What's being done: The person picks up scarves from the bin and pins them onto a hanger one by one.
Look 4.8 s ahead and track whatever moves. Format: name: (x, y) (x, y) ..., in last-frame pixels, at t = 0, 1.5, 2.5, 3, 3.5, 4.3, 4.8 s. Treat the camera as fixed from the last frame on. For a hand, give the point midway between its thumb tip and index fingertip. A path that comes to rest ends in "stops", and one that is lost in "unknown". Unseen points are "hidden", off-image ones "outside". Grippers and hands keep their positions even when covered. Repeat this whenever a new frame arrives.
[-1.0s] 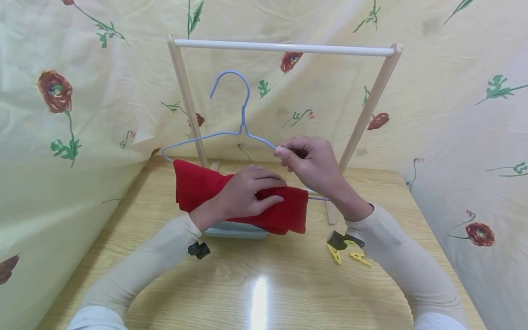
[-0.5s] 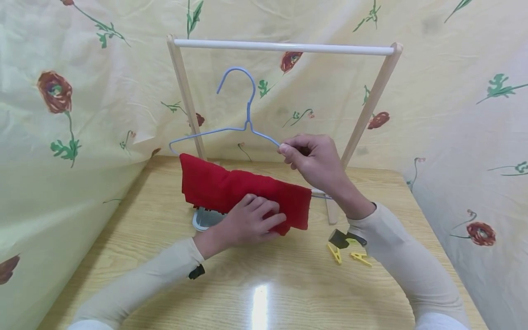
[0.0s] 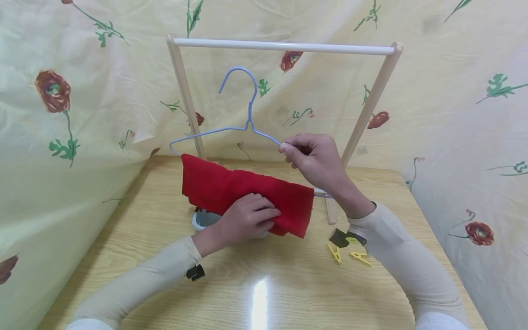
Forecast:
blue wire hanger: (250, 123) (252, 107) (246, 120) stops
left hand: (287, 220) (286, 241) (289, 182) (286, 175) (286, 181) (272, 174) (267, 163)
right hand: (290, 150) (289, 137) (286, 145) stops

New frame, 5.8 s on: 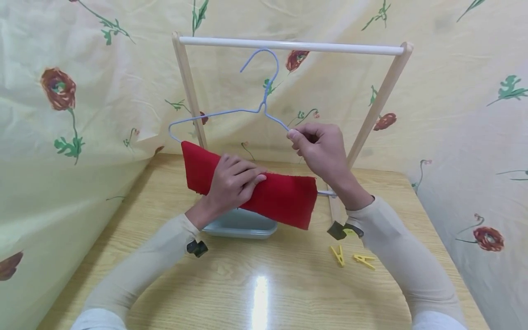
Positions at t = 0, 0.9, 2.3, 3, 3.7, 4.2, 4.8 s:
blue wire hanger: (264, 105) (246, 118) (256, 112) (250, 118) (246, 121) stops
left hand: (275, 174) (284, 188) (284, 182) (286, 185) (283, 170) (282, 188) (281, 169)
right hand: (296, 136) (288, 145) (296, 141) (291, 146) (288, 150) stops

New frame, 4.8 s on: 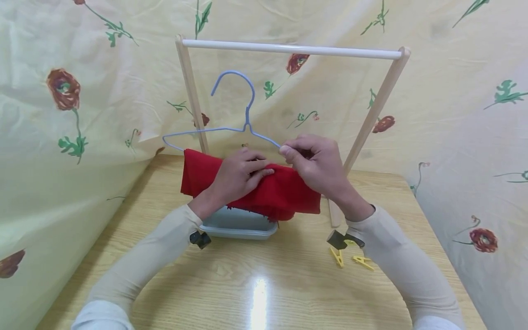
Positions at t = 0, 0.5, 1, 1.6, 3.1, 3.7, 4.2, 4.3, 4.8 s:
blue wire hanger: (248, 125) (254, 110) (247, 120) (255, 111) (250, 114) (241, 125) (240, 127) (242, 126) (250, 117)
left hand: (282, 169) (289, 182) (286, 167) (293, 191) (289, 184) (280, 165) (277, 159) (278, 164) (276, 184)
right hand: (290, 152) (296, 140) (292, 148) (295, 141) (291, 143) (283, 150) (283, 152) (285, 151) (290, 145)

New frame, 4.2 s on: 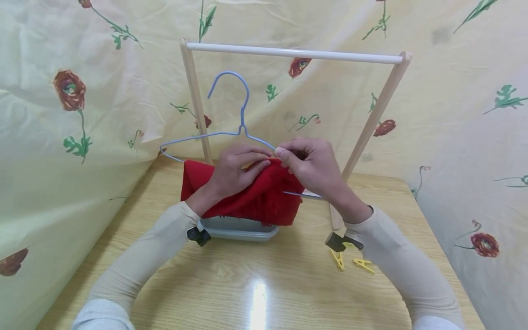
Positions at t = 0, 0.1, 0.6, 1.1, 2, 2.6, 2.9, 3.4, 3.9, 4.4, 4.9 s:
blue wire hanger: (243, 128) (245, 127) (253, 119) (250, 119) (257, 114) (252, 112) (252, 113) (258, 109) (249, 113) (248, 118) (255, 118)
red scarf: (246, 195) (246, 196) (250, 199) (254, 196) (253, 201) (253, 192) (254, 194) (256, 199) (254, 195) (255, 196) (258, 203)
left hand: (279, 161) (279, 166) (277, 185) (285, 185) (276, 180) (286, 183) (286, 183) (281, 187) (282, 181) (282, 182) (283, 190)
right hand: (285, 154) (287, 152) (292, 147) (291, 146) (292, 142) (291, 142) (290, 143) (292, 139) (288, 143) (288, 145) (292, 145)

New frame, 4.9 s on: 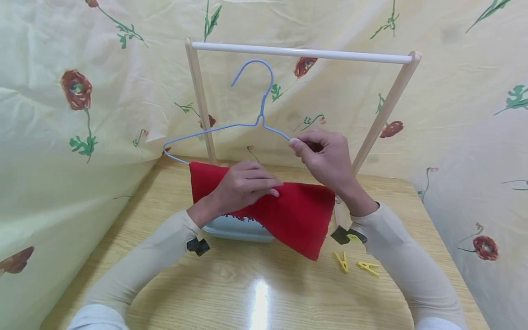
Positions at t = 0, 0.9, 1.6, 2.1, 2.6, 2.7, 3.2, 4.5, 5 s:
blue wire hanger: (262, 117) (268, 117) (272, 122) (272, 127) (269, 129) (269, 129) (268, 131) (269, 133) (269, 128)
left hand: (289, 191) (275, 182) (263, 183) (256, 183) (246, 172) (241, 164) (235, 144) (239, 150) (238, 144)
right hand: (299, 145) (307, 145) (311, 147) (313, 149) (310, 150) (310, 150) (309, 152) (307, 155) (313, 152)

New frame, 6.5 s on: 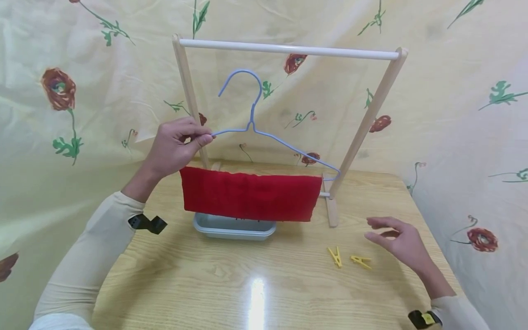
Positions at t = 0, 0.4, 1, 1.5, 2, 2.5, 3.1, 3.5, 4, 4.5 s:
yellow clothespin: (361, 260) (361, 260) (362, 262) (362, 264) (365, 252) (361, 222) (345, 195) (335, 183) (294, 164) (246, 158)
right hand: (376, 227) (373, 250) (371, 263) (372, 266) (376, 250) (373, 221) (360, 194) (346, 179) (306, 161) (259, 155)

